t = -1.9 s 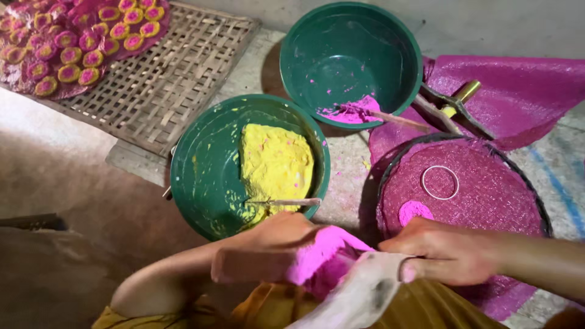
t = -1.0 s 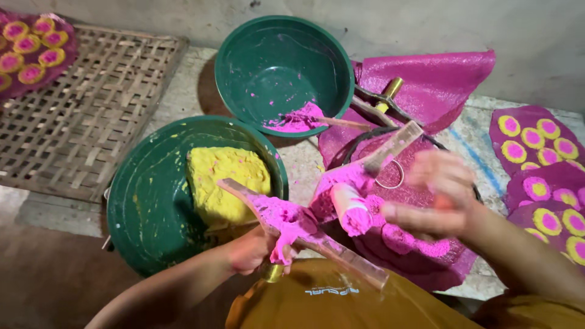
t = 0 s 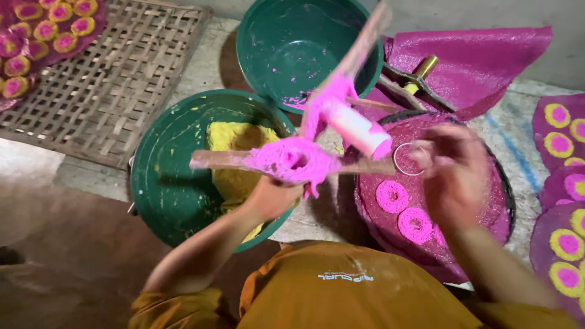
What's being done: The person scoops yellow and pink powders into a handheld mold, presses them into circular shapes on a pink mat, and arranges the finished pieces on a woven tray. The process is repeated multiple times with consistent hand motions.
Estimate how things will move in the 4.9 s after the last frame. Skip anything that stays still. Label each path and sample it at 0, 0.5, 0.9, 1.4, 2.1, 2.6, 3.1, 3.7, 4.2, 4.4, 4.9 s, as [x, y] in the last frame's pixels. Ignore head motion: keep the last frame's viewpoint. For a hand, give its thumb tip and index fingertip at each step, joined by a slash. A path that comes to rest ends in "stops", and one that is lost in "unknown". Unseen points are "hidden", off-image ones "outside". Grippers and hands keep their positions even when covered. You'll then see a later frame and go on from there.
wooden press mold with brass barrel: [291, 162] [297, 148] [256, 146] [268, 170] [251, 153] [247, 70] [241, 65] [236, 62] [238, 61] stops
wooden plunger with white piston: [331, 102] [321, 91] [259, 91] [293, 111] [267, 95] [242, 21] [238, 21] [231, 18] [231, 17] [233, 17] [235, 14]
wooden spatula with pink dough: [370, 104] [370, 104] [370, 104] [370, 104] [343, 103] [334, 102] [341, 78] [354, 86] [346, 87] [340, 75] [321, 104]
left hand: [309, 185]/[317, 177] [287, 124]/[284, 89] [273, 139]/[251, 113] [267, 143]/[258, 115] [261, 131]/[245, 105] [264, 65]/[251, 51] [257, 64]/[241, 46] [252, 64]/[239, 50] [253, 59]/[239, 43] stops
right hand: [423, 163]/[422, 136] [332, 173]/[313, 152] [327, 133]/[312, 127] [429, 141]/[430, 126] [321, 101]/[335, 79] [345, 105]/[346, 103] [345, 76]/[352, 79] [375, 89]/[366, 87] [358, 83]/[356, 88] [354, 78]/[354, 80] [324, 110]/[322, 105]

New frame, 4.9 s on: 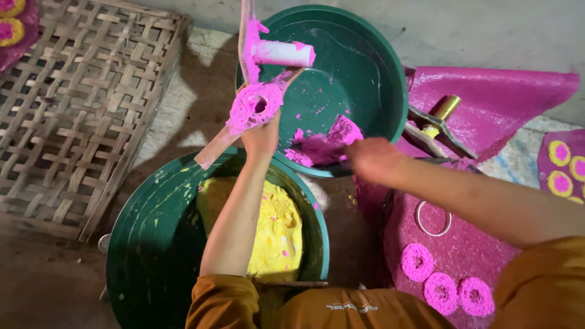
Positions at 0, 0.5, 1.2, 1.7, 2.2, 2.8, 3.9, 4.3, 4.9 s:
wooden press mold with brass barrel: [257, 106] [260, 105] [305, 143] [340, 233] [337, 240] [354, 239] [315, 236] [355, 279] [341, 251]
wooden plunger with white piston: [251, 51] [256, 53] [317, 83] [386, 193] [358, 179] [377, 182] [347, 191] [400, 235] [390, 202]
wooden spatula with pink dough: [347, 155] [353, 143] [426, 161] [394, 245] [379, 265] [390, 256] [434, 288] [431, 295] [430, 268]
left hand: [277, 104]/[259, 85] [278, 106]/[264, 88] [320, 138]/[298, 109] [372, 241]/[366, 221] [339, 235]/[332, 185] [371, 221]/[331, 197] [334, 245]/[327, 237] [376, 272]/[381, 239] [365, 254]/[366, 232]
right hand: [352, 164]/[348, 156] [362, 150]/[360, 147] [457, 184]/[440, 163] [426, 280]/[406, 260] [405, 306]/[394, 276] [414, 292]/[407, 267] outside/[459, 310] [431, 328]/[430, 321] [403, 299]/[399, 286]

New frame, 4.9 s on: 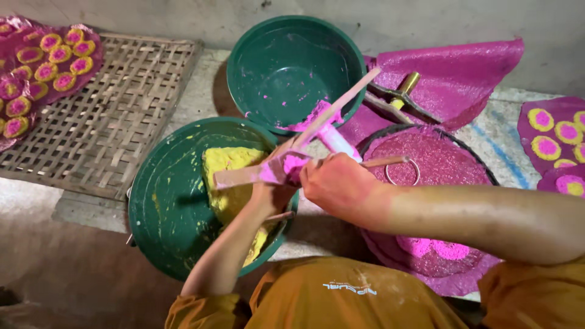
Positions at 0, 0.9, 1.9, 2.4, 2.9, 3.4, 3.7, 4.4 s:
wooden press mold with brass barrel: [288, 169] [265, 138] [238, 138] [230, 150] [259, 123] [236, 111] [244, 135] [361, 232]
wooden plunger with white piston: [320, 123] [259, 73] [271, 89] [280, 101] [274, 57] [245, 52] [268, 77] [387, 255]
wooden spatula with pink dough: [352, 165] [310, 165] [368, 121] [371, 94] [332, 116] [321, 113] [332, 108] [338, 117]
left hand: [308, 170]/[307, 152] [266, 119]/[239, 95] [260, 156]/[261, 139] [249, 180]/[257, 152] [285, 143]/[289, 140] [258, 126]/[257, 119] [268, 151]/[275, 140] [384, 259]/[395, 242]
right hand: [318, 176]/[317, 169] [319, 181]/[312, 158] [380, 136]/[372, 119] [395, 103]/[374, 85] [341, 124]/[337, 113] [334, 124]/[326, 109] [332, 111]/[327, 83] [396, 265]/[403, 249]

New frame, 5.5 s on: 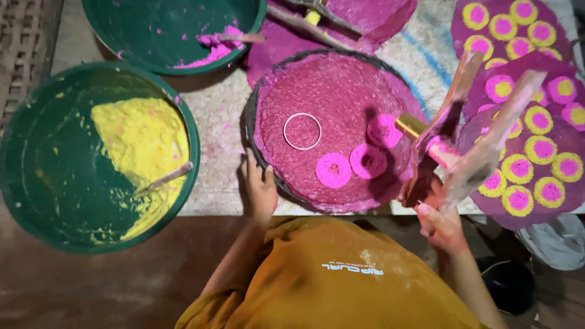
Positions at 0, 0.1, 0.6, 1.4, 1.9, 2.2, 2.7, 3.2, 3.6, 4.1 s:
wooden press mold with brass barrel: [435, 135] [430, 137] [413, 138] [321, 158] [313, 160] [309, 141] [319, 160] [414, 125] [399, 125] [307, 135]
wooden plunger with white piston: [475, 166] [473, 167] [453, 174] [351, 129] [329, 137] [332, 128] [343, 139] [461, 127] [441, 125] [324, 108]
thin white ring: [303, 132] [303, 132] [301, 152] [303, 158] [303, 158] [303, 158] [303, 158] [306, 156] [291, 126] [291, 132]
left hand: [269, 168]/[247, 149] [274, 168]/[256, 144] [300, 178]/[304, 173] [264, 100]/[273, 86] [252, 105]/[258, 102] [253, 92]/[265, 91] [262, 105]/[281, 99] [310, 182]/[304, 128] [300, 140]/[279, 95] [223, 69]/[248, 77]
right hand: [424, 212]/[414, 186] [418, 210]/[410, 184] [404, 213]/[401, 188] [380, 143]/[367, 180] [357, 148]/[364, 188] [355, 143]/[369, 170] [371, 154]/[379, 185] [485, 156]/[426, 152] [463, 153]/[416, 144] [351, 118]/[358, 154]

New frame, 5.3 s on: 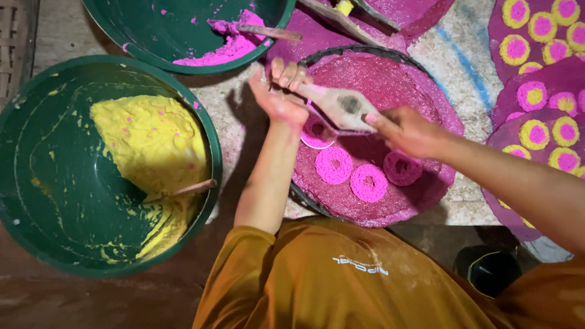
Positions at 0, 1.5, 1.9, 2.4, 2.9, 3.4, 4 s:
wooden press mold with brass barrel: [334, 126] [503, 166] [367, 191] [274, 310] [114, 157] [148, 20] [141, 0]
wooden plunger with white piston: [347, 107] [527, 185] [374, 227] [321, 320] [171, 99] outside outside
wooden spatula with pink dough: [259, 30] [259, 30] [259, 30] [259, 30] [259, 30] [242, 5] [227, 14]
thin white ring: [317, 131] [368, 133] [366, 125] stops
left hand: [254, 64]/[275, 78] [363, 154]/[382, 95] [364, 229]/[370, 203] [271, 299]/[269, 288] [139, 184]/[162, 168] [173, 19]/[173, 18] outside
right hand: [369, 118]/[376, 134] [518, 224]/[472, 196] [401, 259]/[413, 217] outside/[358, 299] [195, 38]/[141, 9] [251, 7]/[255, 6] [230, 26]/[223, 27]

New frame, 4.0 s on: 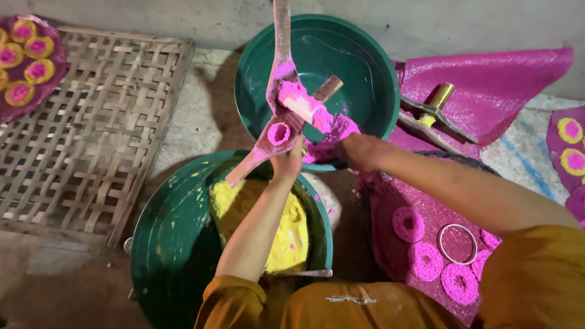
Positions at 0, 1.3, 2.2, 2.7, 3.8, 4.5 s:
wooden press mold with brass barrel: [279, 134] [228, 222] [273, 230] [298, 248] [240, 248] [249, 238]
wooden plunger with white piston: [284, 90] [228, 174] [295, 182] [314, 203] [240, 189] [246, 175]
wooden spatula with pink dough: [342, 146] [322, 153] [406, 234] [415, 251] [349, 251] [311, 248]
left hand: [301, 135]/[292, 122] [253, 209]/[240, 196] [303, 232]/[289, 212] [322, 248]/[302, 210] [270, 235]/[256, 223] [261, 226]/[238, 203]
right hand: [347, 158]/[336, 156] [336, 155]/[327, 152] [462, 264]/[431, 235] [480, 278]/[429, 248] [379, 285]/[356, 262] [346, 280]/[327, 261]

